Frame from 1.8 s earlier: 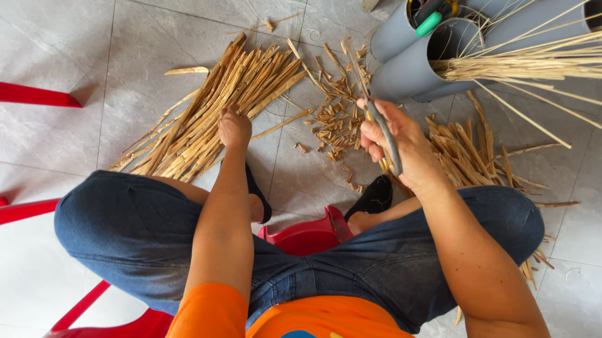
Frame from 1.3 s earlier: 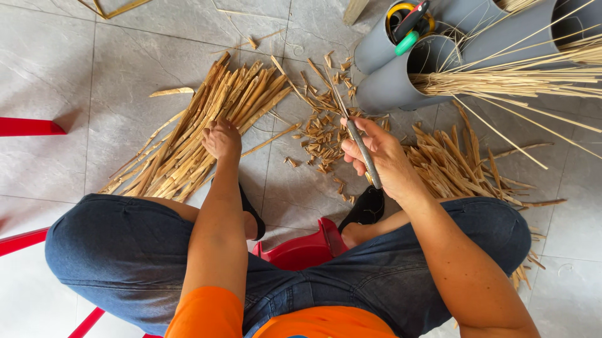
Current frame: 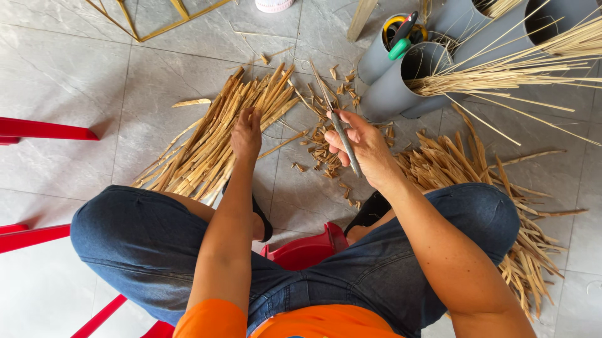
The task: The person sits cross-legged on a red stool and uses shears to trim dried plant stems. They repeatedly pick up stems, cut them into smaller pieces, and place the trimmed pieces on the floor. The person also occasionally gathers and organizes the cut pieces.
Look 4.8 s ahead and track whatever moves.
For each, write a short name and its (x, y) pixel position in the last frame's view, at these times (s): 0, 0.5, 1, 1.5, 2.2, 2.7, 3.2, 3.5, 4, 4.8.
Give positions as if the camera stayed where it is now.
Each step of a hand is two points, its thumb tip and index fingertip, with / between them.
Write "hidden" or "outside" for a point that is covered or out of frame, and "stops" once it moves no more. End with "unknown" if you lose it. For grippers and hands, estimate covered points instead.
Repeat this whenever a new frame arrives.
metal shears: (337, 122) (339, 119) (336, 125) (348, 123) (334, 138) (354, 126) (345, 122) (340, 124) (338, 122) (333, 129)
small bunch of dried stems: (246, 122) (293, 126) (302, 140) (300, 143) (307, 152) (193, 101) (209, 133) (216, 134) (227, 106) (287, 150)
left hand: (260, 106)/(254, 107) (290, 133)/(296, 139) (301, 151)/(308, 152) (298, 154)/(304, 153) (307, 165)/(310, 159) (204, 104)/(200, 113) (218, 124)/(213, 129) (226, 132)/(217, 129) (236, 104)/(232, 106) (293, 152)/(300, 146)
right hand: (328, 134)/(328, 115) (328, 132)/(338, 110) (321, 133)/(329, 115) (330, 133)/(331, 118) (319, 145)/(321, 132) (341, 132)/(333, 127) (335, 129)/(329, 123) (327, 131)/(324, 126) (327, 131)/(322, 125) (314, 145)/(321, 122)

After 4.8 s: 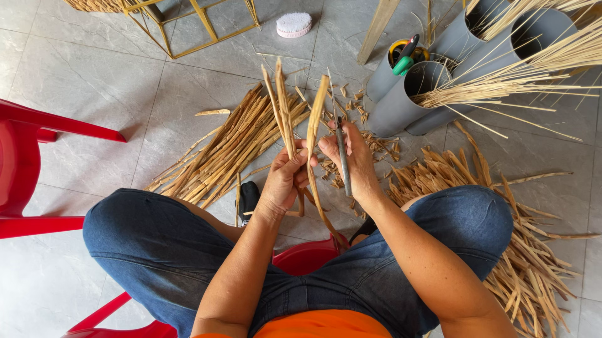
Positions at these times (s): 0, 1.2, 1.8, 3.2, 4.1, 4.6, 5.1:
metal shears: (340, 130) (336, 139) (350, 131) (350, 140) (368, 150) (328, 161) (342, 153)
small bunch of dried stems: (297, 148) (301, 154) (200, 103) (240, 159) (295, 173) (285, 175) (282, 172)
left hand: (303, 150)/(309, 145) (305, 155)/(313, 150) (211, 105)/(203, 117) (256, 148)/(246, 144) (308, 188)/(308, 180) (304, 183)/(300, 174) (293, 173)/(293, 167)
right hand: (322, 142)/(329, 125) (320, 145)/(323, 147) (339, 139)/(334, 135) (336, 148)/(333, 142) (344, 135)/(349, 120) (304, 178)/(310, 155) (322, 167)/(326, 150)

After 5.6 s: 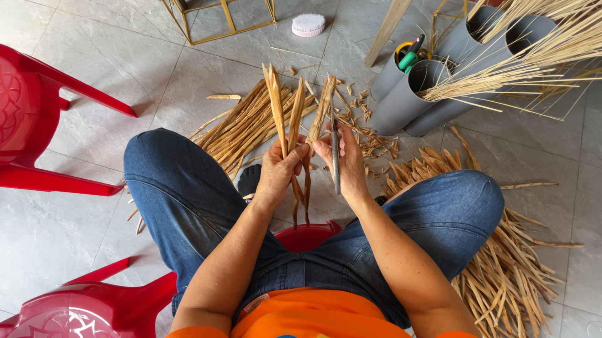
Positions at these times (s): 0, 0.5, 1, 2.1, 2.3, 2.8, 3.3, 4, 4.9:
metal shears: (334, 133) (335, 134) (347, 132) (357, 154) (353, 160) (349, 158) (347, 152) (343, 145) (350, 146)
small bunch of dried stems: (294, 145) (299, 146) (229, 115) (209, 118) (217, 125) hidden hidden hidden (239, 65)
pile of long dried stems: (237, 131) (237, 131) (237, 131) (237, 131) (237, 131) (254, 118) (267, 132) stops
left hand: (304, 147)/(306, 140) (310, 149)/(312, 142) (246, 119)/(251, 116) (220, 117)/(213, 117) (234, 124)/(217, 114) (244, 140)/(228, 135) (242, 164)/(228, 160) (263, 163)/(251, 160) (254, 70)/(250, 70)
right hand: (316, 142)/(325, 126) (320, 140)/(322, 138) (335, 134)/(329, 137) (344, 151)/(343, 155) (341, 156)/(341, 160) (337, 155)/(336, 156) (337, 149)/(332, 151) (334, 145)/(329, 147) (339, 146)/(335, 145)

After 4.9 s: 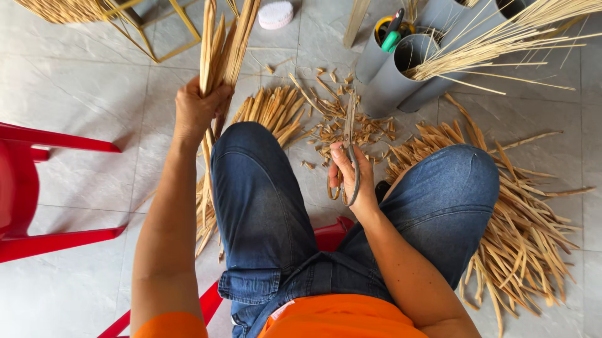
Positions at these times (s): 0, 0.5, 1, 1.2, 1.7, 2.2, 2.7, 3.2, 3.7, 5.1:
metal shears: (347, 147) (383, 143) (375, 147) (371, 150) (364, 154) (359, 160) (356, 158) (355, 156) (358, 155) (375, 145)
small bunch of dried stems: (213, 84) (301, 116) (325, 153) (324, 155) (322, 157) (317, 157) (319, 156) (321, 156) (320, 154) (257, 135)
left hand: (229, 87)/(225, 88) (319, 121)/(307, 117) (339, 161)/(338, 155) (339, 158)/(338, 152) (335, 160)/(334, 153) (333, 160)/(329, 144) (333, 158)/(333, 154) (333, 157)/(331, 149) (333, 158)/(333, 158) (264, 134)/(253, 128)
right hand: (336, 151)/(331, 149) (361, 152)/(372, 130) (354, 155)/(367, 136) (348, 161)/(359, 140) (339, 166)/(358, 135) (336, 166)/(353, 135) (335, 166)/(351, 137) (336, 163)/(348, 142) (339, 161)/(345, 152) (365, 147)/(359, 143)

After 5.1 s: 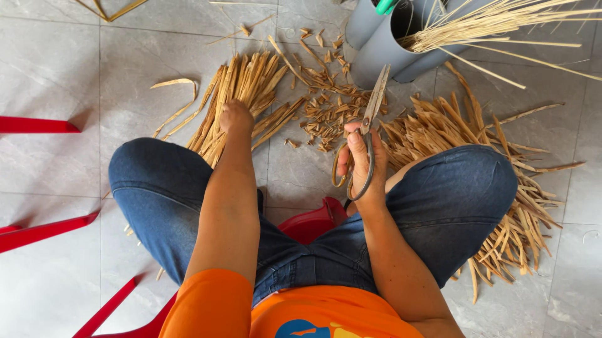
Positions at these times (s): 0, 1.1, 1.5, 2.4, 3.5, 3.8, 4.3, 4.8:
metal shears: (365, 131) (363, 134) (357, 139) (357, 145) (362, 136) (361, 129) (370, 130) (365, 133)
small bunch of dried stems: (235, 108) (287, 111) (295, 144) (309, 156) (245, 117) (236, 111) (239, 119) (285, 101)
left hand: (243, 107)/(230, 100) (309, 110)/(309, 107) (313, 148)/(319, 148) (325, 161)/(332, 160) unknown
right hand: (353, 134)/(347, 129) (343, 139)/(349, 123) (335, 148)/(347, 122) (339, 152)/(343, 128) (357, 139)/(345, 132) (354, 131)/(344, 125) (363, 131)/(352, 126) (347, 137)/(349, 124)

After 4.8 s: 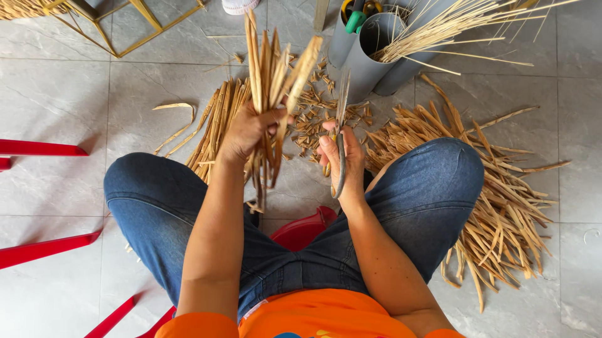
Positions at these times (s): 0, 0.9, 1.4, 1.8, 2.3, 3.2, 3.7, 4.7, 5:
metal shears: (339, 133) (328, 142) (331, 140) (331, 139) (336, 137) (336, 132) (341, 128) (338, 132) (333, 142)
small bunch of dried stems: (267, 111) (275, 147) (277, 148) (282, 149) (285, 150) (241, 114) (250, 153) (270, 125) (269, 147)
left hand: (284, 112)/(285, 102) (294, 152)/(294, 148) (291, 149)/(292, 145) (299, 152)/(302, 149) (301, 152)/(304, 148) (246, 106)/(242, 108) (254, 152)/(242, 149) (289, 117)/(289, 116) (289, 145)/(291, 140)
right hand: (322, 138)/(325, 127) (307, 148)/(321, 121) (309, 146)/(325, 121) (311, 146)/(325, 124) (317, 142)/(321, 133) (325, 135)/(321, 130) (332, 132)/(328, 128) (321, 138)/(326, 124) (313, 149)/(323, 123)

